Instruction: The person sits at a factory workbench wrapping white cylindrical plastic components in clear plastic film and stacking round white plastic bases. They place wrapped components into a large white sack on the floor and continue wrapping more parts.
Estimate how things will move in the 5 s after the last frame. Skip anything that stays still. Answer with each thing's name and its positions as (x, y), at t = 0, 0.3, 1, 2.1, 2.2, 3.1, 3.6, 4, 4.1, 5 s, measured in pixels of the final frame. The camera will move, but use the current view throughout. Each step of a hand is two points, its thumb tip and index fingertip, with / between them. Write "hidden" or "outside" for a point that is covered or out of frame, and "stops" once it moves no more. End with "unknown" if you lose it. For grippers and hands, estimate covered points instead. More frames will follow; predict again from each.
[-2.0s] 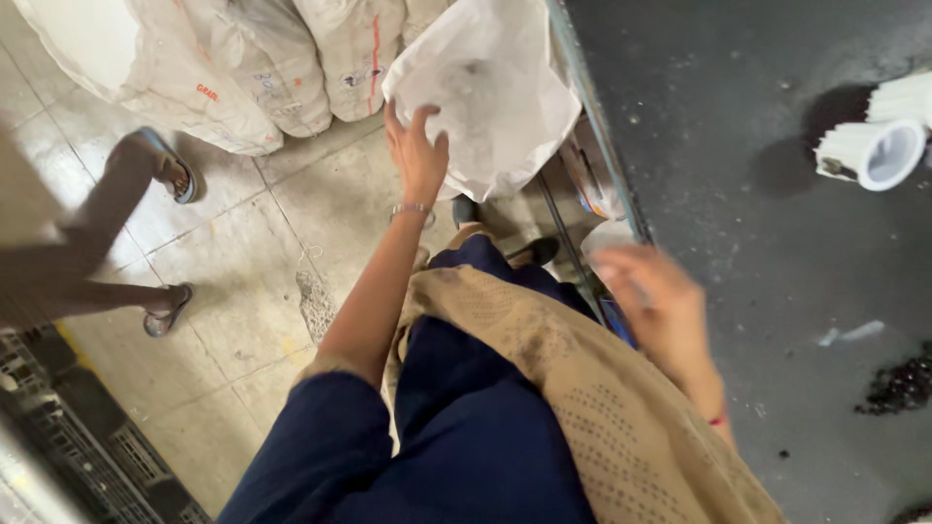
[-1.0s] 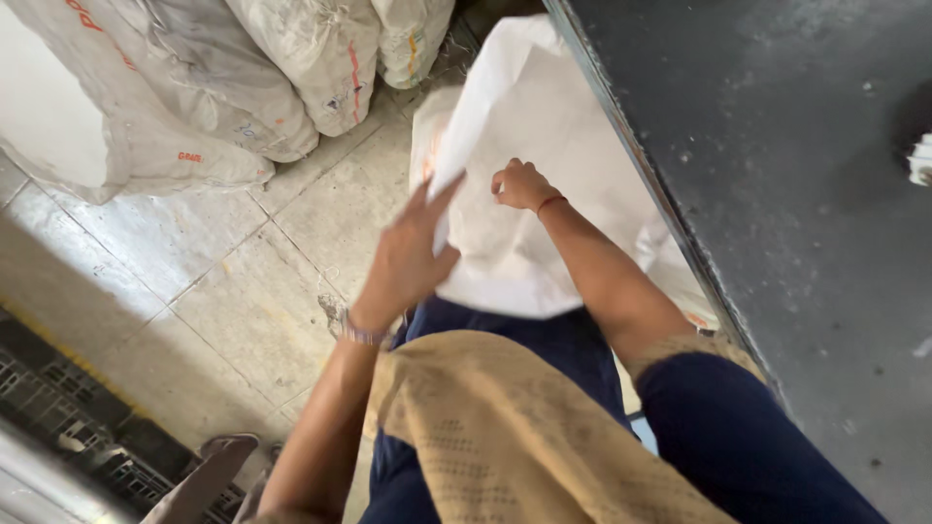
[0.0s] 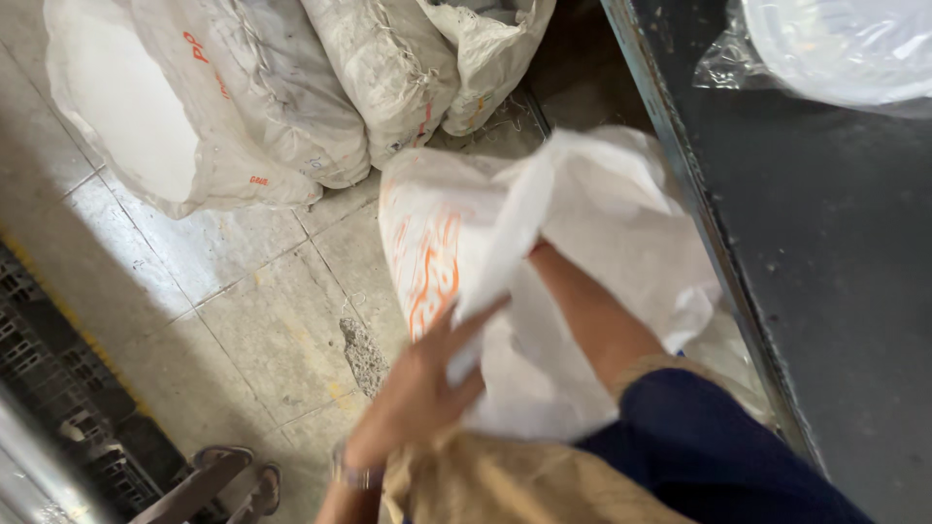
white woven sack with orange print: (532, 277) (552, 191) (592, 205) (563, 213) stops
clear plastic bag: hidden hidden (644, 263) outside outside (912, 339) (799, 251) (865, 315) (890, 315) outside
white cylindrical plastic component: outside outside outside outside outside outside outside (889, 339) (925, 336) outside
left hand: (472, 379)/(497, 300) (457, 250)/(482, 190) (494, 198)/(534, 146) (857, 212)/(849, 207) (889, 239)/(876, 227) (896, 206)/(868, 203) (785, 165)/(762, 168) (882, 225)/(857, 217) (899, 230)/(870, 222) outside
right hand: (488, 243)/(500, 230) (536, 220)/(554, 206) (629, 315)/(633, 291) outside outside outside outside outside/(919, 337) outside outside

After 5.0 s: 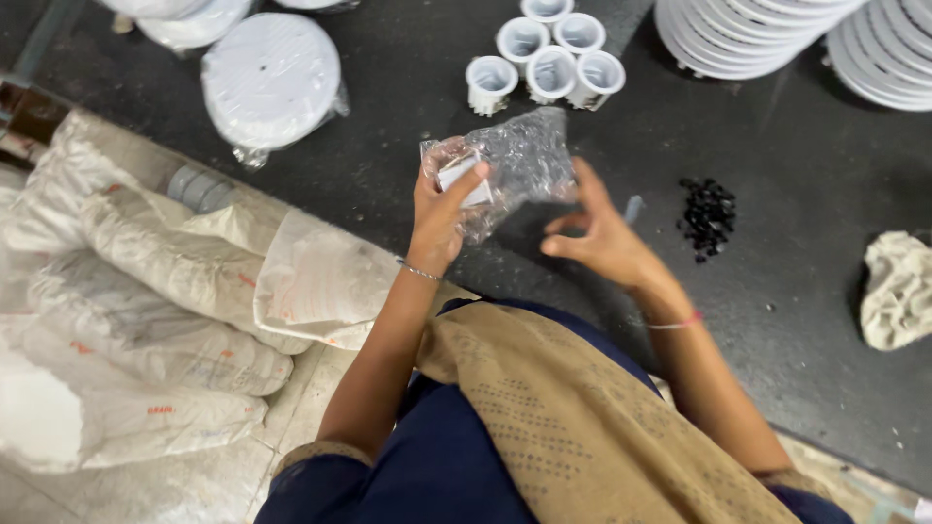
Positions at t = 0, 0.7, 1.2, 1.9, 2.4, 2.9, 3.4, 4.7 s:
white woven sack with orange print: (323, 284) (323, 284) (323, 284) (323, 284) (323, 284) (323, 284) (323, 284) (142, 442)
clear plastic bag: (502, 167) (529, 188) (534, 187) (830, 298) outside hidden hidden hidden
white cylindrical plastic component: (463, 182) (520, 201) (539, 192) (836, 299) outside hidden hidden hidden
left hand: (485, 171)/(463, 145) (528, 198)/(522, 162) (531, 173)/(539, 152) (652, 274)/(678, 236) (560, 214)/(579, 209) (581, 289)/(597, 285) (325, 310)/(301, 304) (180, 520)/(113, 465)
right hand: (538, 245)/(571, 152) (579, 172)/(562, 163) (532, 233)/(548, 195) (803, 303)/(875, 308) outside (866, 219)/(874, 241) (511, 212)/(507, 213) (360, 348)/(357, 333)

